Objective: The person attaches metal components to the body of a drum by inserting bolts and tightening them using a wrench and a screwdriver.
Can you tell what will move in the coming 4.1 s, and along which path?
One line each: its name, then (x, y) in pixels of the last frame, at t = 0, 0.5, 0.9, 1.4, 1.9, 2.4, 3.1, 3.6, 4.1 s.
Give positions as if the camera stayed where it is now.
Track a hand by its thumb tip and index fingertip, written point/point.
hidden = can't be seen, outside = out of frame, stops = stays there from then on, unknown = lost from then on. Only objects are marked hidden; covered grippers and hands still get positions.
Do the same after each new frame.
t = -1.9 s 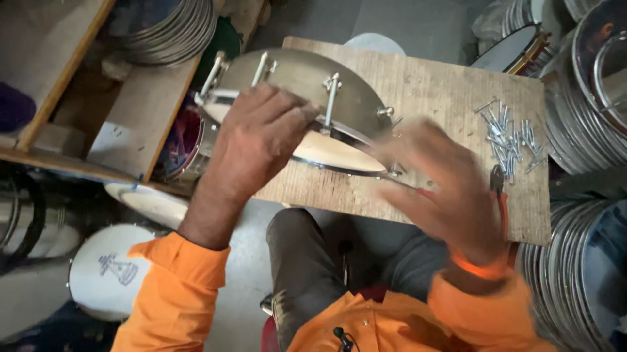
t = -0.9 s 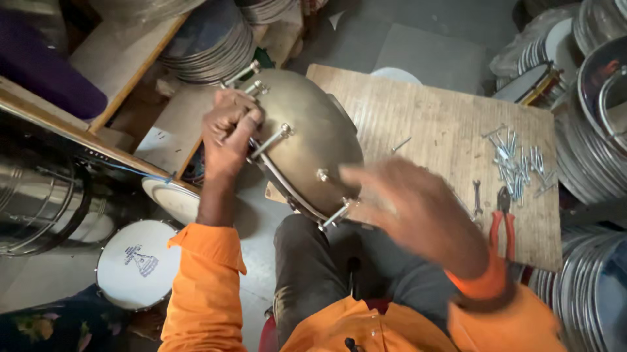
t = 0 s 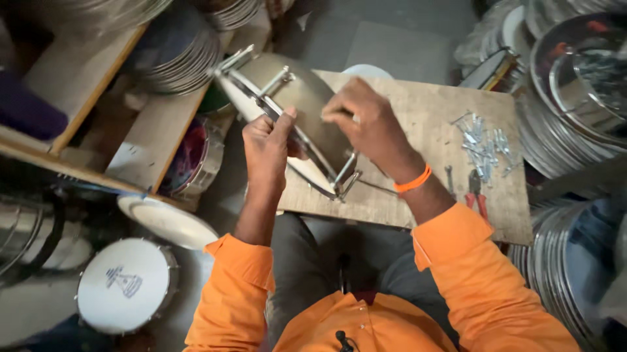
brass bowl-shaped drum: (289, 122) (285, 145) (289, 124) (297, 124) (293, 133) (280, 132) (274, 129) (273, 132) (270, 133)
long steel bolt: (376, 163) (376, 163) (376, 163) (376, 163) (371, 164) (400, 154) (316, 148) (298, 124) (299, 119)
left hand: (290, 108)/(292, 129) (275, 99)/(289, 117) (258, 138)/(246, 128) (279, 129)/(279, 118) (285, 152)/(277, 138) (276, 146)/(265, 130) (277, 141)/(263, 126) (283, 147)/(271, 129) (288, 150)/(275, 131)
right hand: (326, 115)/(329, 109) (327, 123)/(325, 105) (333, 117)/(333, 100) (415, 95)/(415, 79) (376, 171)/(373, 153) (403, 153)/(402, 137) (320, 161)/(328, 157) (309, 150)/(307, 145) (310, 145)/(309, 134)

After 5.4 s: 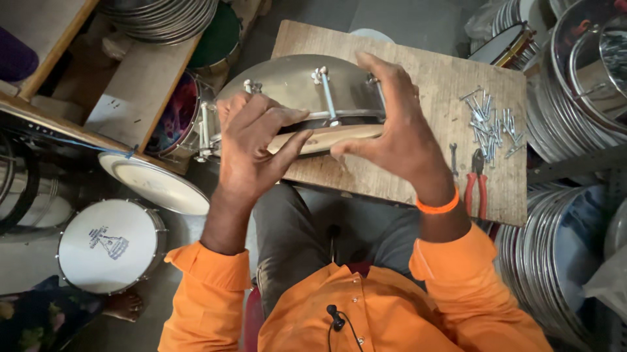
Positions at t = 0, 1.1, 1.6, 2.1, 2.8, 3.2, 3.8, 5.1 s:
brass bowl-shaped drum: (304, 106) (289, 128) (274, 131) (277, 131) (286, 132) (286, 131) (289, 135) (269, 126)
long steel bolt: (328, 96) (247, 109) (220, 97) (232, 99) (249, 98) (251, 94) (251, 96) (215, 98)
left hand: (308, 135)/(302, 116) (252, 146)/(220, 112) (217, 134)/(192, 101) (228, 135)/(200, 98) (241, 136)/(215, 91) (241, 132)/(217, 90) (242, 133)/(217, 89) (214, 156)/(180, 116)
right hand: (331, 154)/(362, 58) (262, 182)/(295, 113) (288, 188)/(276, 126) (274, 176)/(279, 163) (277, 181)/(286, 165) (275, 177)/(281, 163) (280, 183)/(281, 163) (254, 181)/(269, 165)

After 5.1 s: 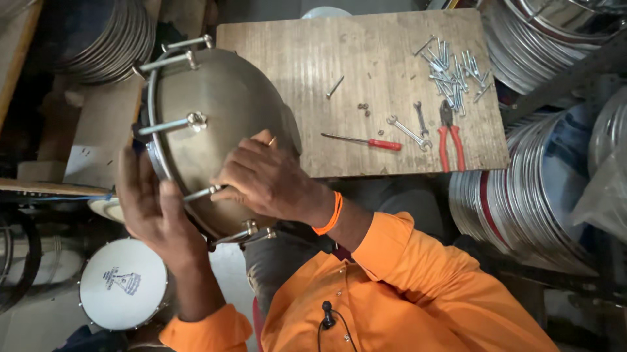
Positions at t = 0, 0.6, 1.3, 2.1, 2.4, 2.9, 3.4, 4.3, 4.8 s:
brass bowl-shaped drum: (220, 142) (229, 115) (225, 119) (224, 115) (229, 118) (242, 141) (242, 117) (218, 126) (235, 115)
long steel bolt: (167, 126) (190, 71) (176, 60) (169, 53) (175, 53) (207, 106) (223, 113) (193, 157) (196, 147)
left hand: (171, 184)/(129, 154) (199, 167)/(162, 147) (194, 152)/(155, 131) (192, 142)/(150, 121) (194, 141)/(155, 119) (226, 195)/(213, 191) (227, 186)/(217, 169) (189, 177)/(156, 157) (193, 162)/(162, 144)
right hand: (213, 199)/(223, 181) (226, 155)/(219, 138) (239, 195)/(237, 172) (240, 179)/(240, 176) (238, 176)/(250, 168) (231, 116)/(227, 83) (234, 112)/(238, 100) (216, 165)/(207, 141) (400, 154)/(404, 142)

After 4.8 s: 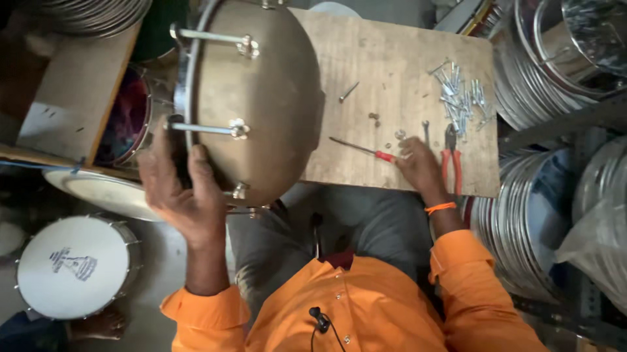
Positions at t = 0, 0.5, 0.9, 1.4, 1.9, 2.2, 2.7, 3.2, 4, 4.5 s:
brass bowl-shaped drum: (250, 98) (247, 100) (250, 100) (237, 106) (231, 106) (230, 106) (228, 107) (229, 109) (251, 103) (233, 111)
long steel bolt: (201, 128) (193, 124) (203, 115) (196, 118) (194, 121) (194, 121) (191, 124) (193, 126) (219, 129) hidden
small metal nut: hidden (382, 144) (340, 122) (233, 120) (230, 122) (228, 122) (228, 125) (231, 128) (234, 140) hidden
left hand: (195, 144)/(162, 119) (191, 143)/(163, 120) (194, 139)/(162, 110) (186, 140)/(151, 111) (185, 142)/(151, 115) (184, 142)/(151, 116) (183, 145)/(151, 121) (186, 146)/(151, 120) (208, 80)/(158, 28) (174, 82)/(150, 32)
right hand: (395, 158)/(401, 147) (383, 151)/(383, 142) (343, 127)/(343, 116) (235, 125)/(238, 111) (231, 126)/(235, 115) (226, 128)/(231, 118) (235, 134)/(227, 119) (234, 141)/(235, 123) (239, 145)/(236, 135) outside

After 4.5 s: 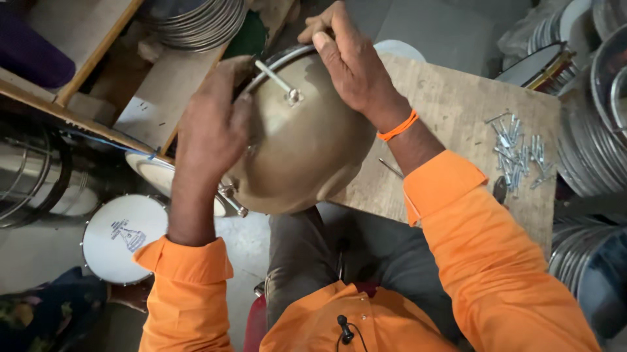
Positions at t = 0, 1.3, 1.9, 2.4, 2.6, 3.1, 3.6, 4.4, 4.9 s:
brass bowl-shaped drum: (299, 129) (294, 125) (291, 129) (287, 154) (291, 154) (285, 148) (290, 150) stops
long steel bolt: hidden hidden hidden (242, 226) (245, 226) (239, 220) (249, 222) (253, 221) (255, 223)
small metal nut: hidden hidden (341, 78) (323, 101) (322, 98) (310, 83) (300, 96) stops
left hand: (255, 97)/(245, 54) (303, 121)/(235, 51) (298, 142)/(215, 86) (280, 129)/(225, 81) (289, 134)/(228, 72) (246, 106)/(226, 71) (256, 106)/(239, 68) stops
right hand: (319, 31)/(317, 24) (379, 10)/(371, 10) (339, 86)/(344, 75) (326, 106)/(331, 97) (325, 104)/(330, 93) (311, 92)/(313, 79) (302, 102)/(308, 89) (302, 100)/(308, 87) (299, 96)/(306, 92)

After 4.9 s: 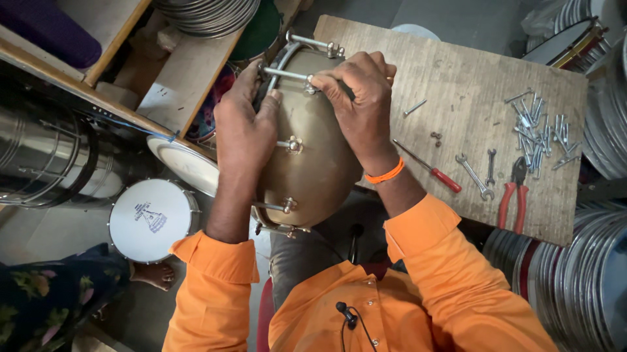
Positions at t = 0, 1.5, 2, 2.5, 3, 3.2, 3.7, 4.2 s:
small metal nut: (313, 78) (314, 80) (309, 81) (307, 79) (304, 80) (302, 80) stops
right hand: (312, 82)/(318, 78) (317, 85)/(321, 76) (309, 86)/(315, 78) (307, 84)/(312, 72) (301, 81)/(311, 76) (301, 84)/(308, 78) (373, 63)/(365, 54) (297, 83)/(316, 82)

